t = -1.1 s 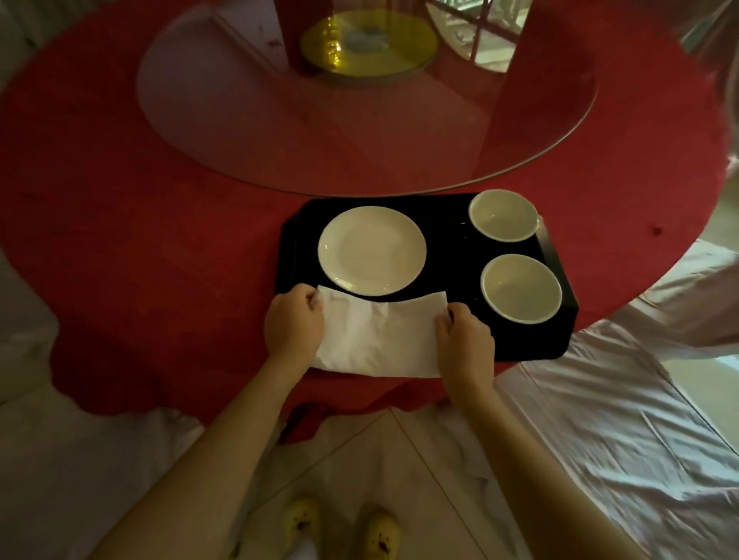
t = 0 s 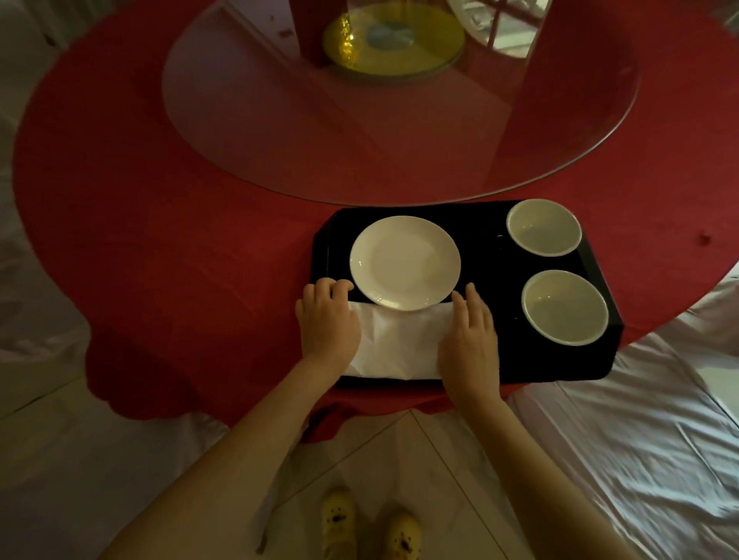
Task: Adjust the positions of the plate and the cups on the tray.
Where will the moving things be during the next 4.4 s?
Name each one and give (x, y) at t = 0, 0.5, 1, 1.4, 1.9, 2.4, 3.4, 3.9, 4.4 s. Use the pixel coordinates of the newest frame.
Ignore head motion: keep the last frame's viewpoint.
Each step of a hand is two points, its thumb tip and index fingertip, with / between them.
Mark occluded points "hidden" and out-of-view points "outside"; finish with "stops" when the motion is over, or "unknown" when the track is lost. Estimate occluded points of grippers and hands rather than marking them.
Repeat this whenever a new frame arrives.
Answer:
left hand: (342, 308)/(346, 285) (357, 268)/(349, 246) (351, 270)/(351, 257) (351, 268)/(353, 252) (365, 349)/(374, 313) (372, 358)/(377, 319) (362, 391)/(390, 369) (392, 361)/(393, 335) (498, 261)/(478, 234)
right hand: (458, 332)/(462, 293) (463, 268)/(458, 281) (457, 280)/(447, 289) (452, 274)/(449, 274) (422, 351)/(422, 318) (426, 359)/(429, 320) (407, 389)/(416, 347) (430, 345)/(434, 314) (599, 240)/(580, 238)

